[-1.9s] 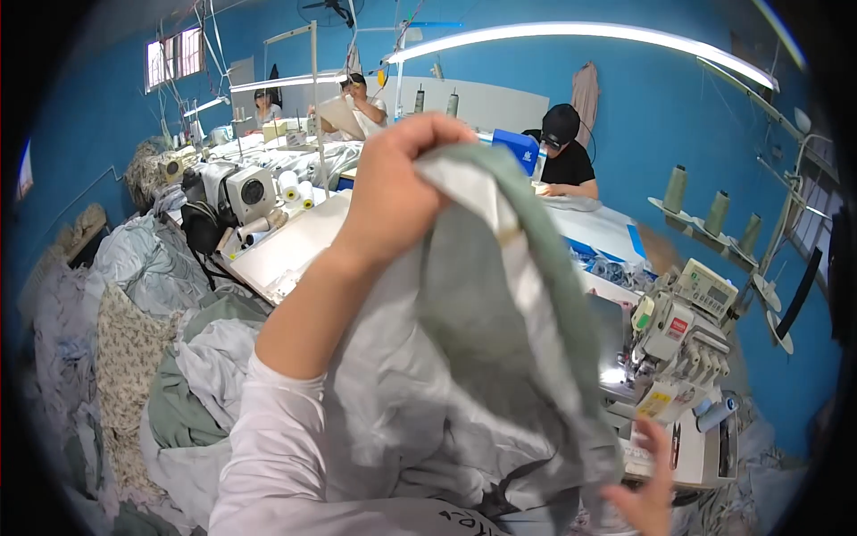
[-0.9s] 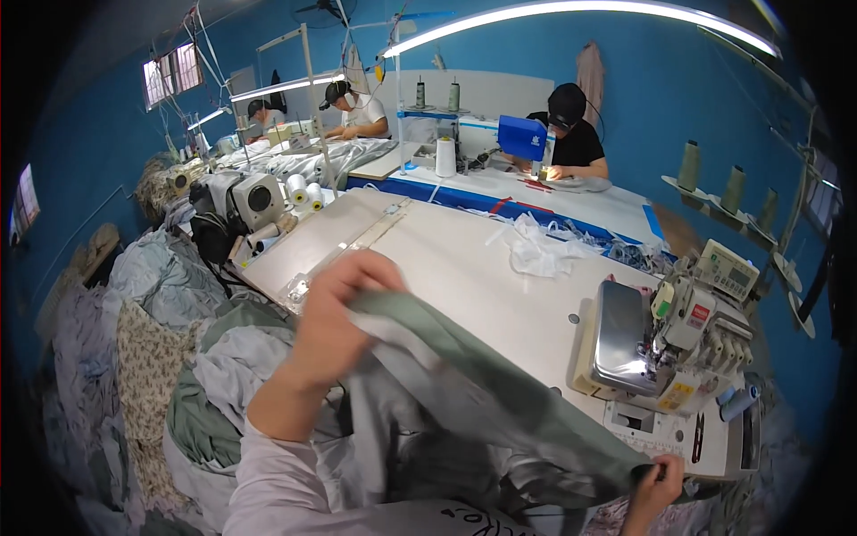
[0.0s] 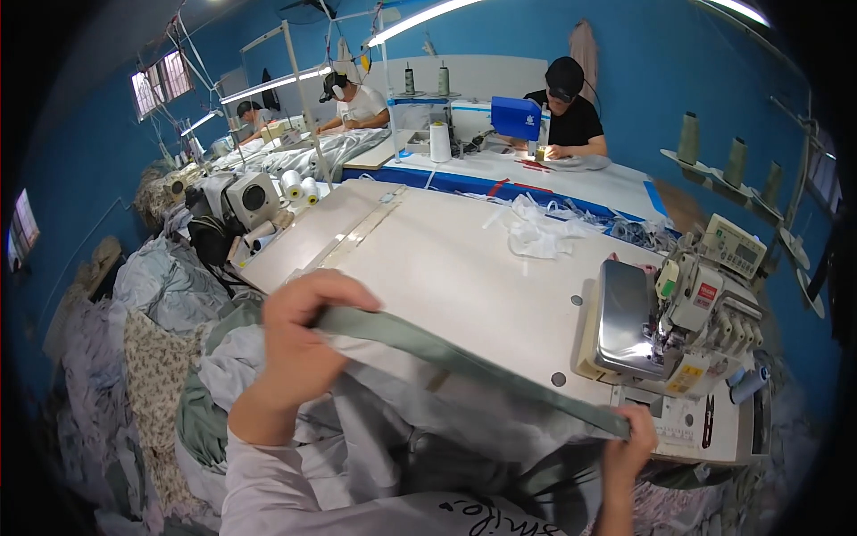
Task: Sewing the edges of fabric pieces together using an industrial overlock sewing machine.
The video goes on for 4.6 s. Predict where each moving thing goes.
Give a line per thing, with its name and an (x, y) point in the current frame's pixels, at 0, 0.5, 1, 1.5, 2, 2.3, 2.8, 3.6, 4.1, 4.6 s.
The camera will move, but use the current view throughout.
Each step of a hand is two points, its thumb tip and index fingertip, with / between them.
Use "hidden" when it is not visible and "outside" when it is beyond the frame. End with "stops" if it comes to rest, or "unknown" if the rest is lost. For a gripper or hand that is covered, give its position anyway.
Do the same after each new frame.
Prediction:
large grey and green fabric cover with white ties: (435, 409) (404, 338) (428, 363) (415, 321) (419, 323) (499, 378) (539, 405) (570, 399) (557, 413) (570, 414)
left hand: (363, 327)/(357, 299) (249, 70)/(235, 67) (564, 287)/(573, 267) (612, 378)/(622, 355) (610, 373)/(625, 355) (603, 347)/(608, 347) (632, 367)/(630, 364) (624, 357)/(653, 353) (619, 391)/(641, 384) (609, 379)/(635, 375)
right hand: (616, 419)/(618, 416) (659, 454)/(655, 459) (696, 366)/(694, 382) (703, 367)/(699, 388) (715, 376)/(706, 395) (632, 432)/(637, 423) (657, 376)/(656, 375) (665, 374)/(672, 368) (636, 402)/(633, 394) (640, 399)/(634, 405)

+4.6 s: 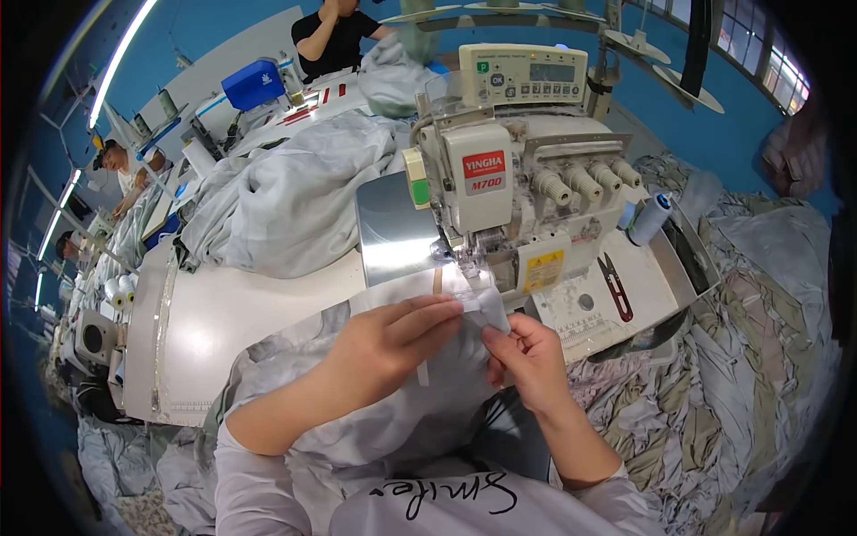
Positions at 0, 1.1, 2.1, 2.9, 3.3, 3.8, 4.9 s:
large grey and green fabric cover with white ties: (395, 409) (398, 359) (315, 308) (330, 283) (367, 335) (346, 300) (356, 311)
left hand: (420, 344)/(452, 321) (310, 419)/(304, 418) (170, 196)/(172, 203) (168, 104)/(174, 99) (300, 362)/(293, 356) (166, 159)/(162, 140) (222, 204)/(213, 215)

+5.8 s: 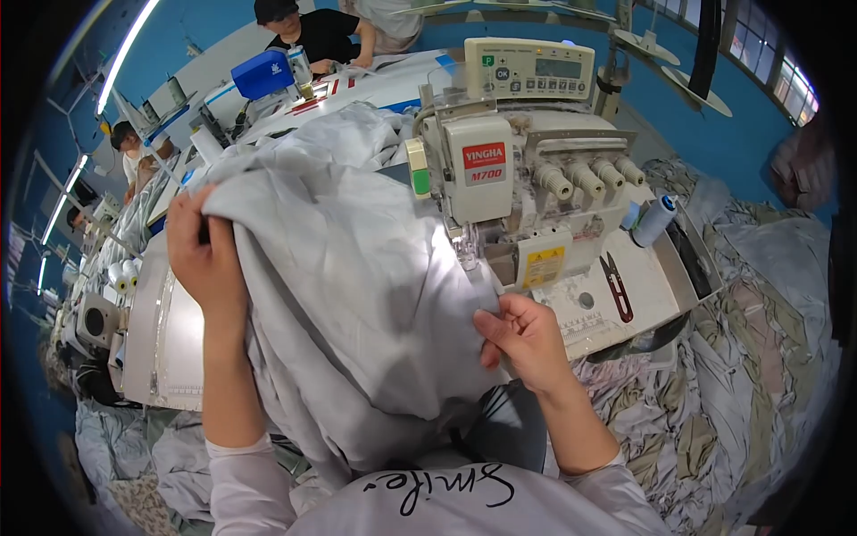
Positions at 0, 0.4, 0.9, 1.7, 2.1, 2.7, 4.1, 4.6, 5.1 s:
large grey and green fabric cover with white ties: (355, 308) (334, 266) (356, 305) (331, 268) (349, 285) (362, 286) (342, 265) (311, 244) (292, 233)
left hand: (219, 204)/(216, 187) (188, 78)/(187, 65) (344, 369)/(334, 356) (199, 104)/(191, 99) (329, 368)/(321, 351) (254, 189)/(251, 192) (226, 88)/(222, 82) (196, 14)/(191, 4) (150, 7)/(147, 0)

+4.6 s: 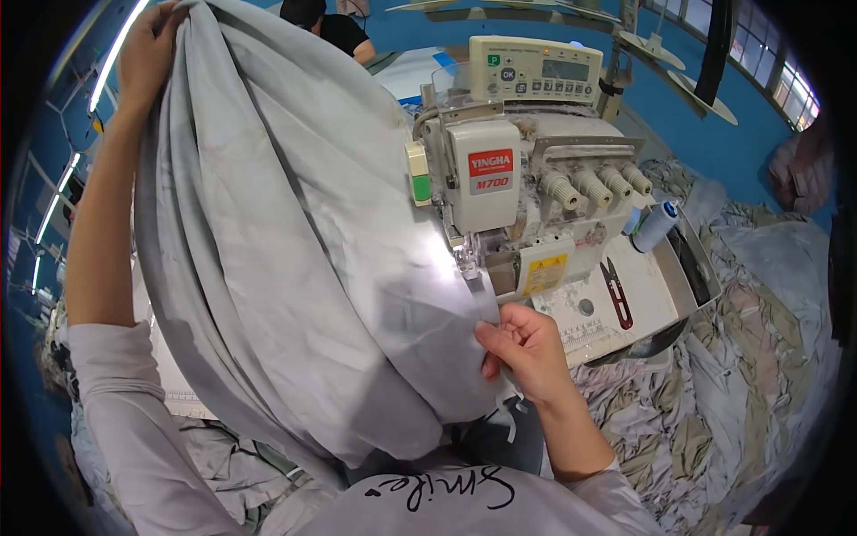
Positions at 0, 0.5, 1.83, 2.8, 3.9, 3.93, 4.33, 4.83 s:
large grey and green fabric cover with white ties: (301, 255) (282, 241) (326, 261) (368, 380) (300, 340) (301, 339) (297, 330) (344, 336)
right hand: (480, 329)/(492, 343) (477, 334)/(485, 346) (482, 326)/(481, 302) (641, 454)/(618, 400) (483, 352)/(490, 351) (480, 350)/(489, 354) (477, 331)/(484, 348) (477, 328)/(480, 338)

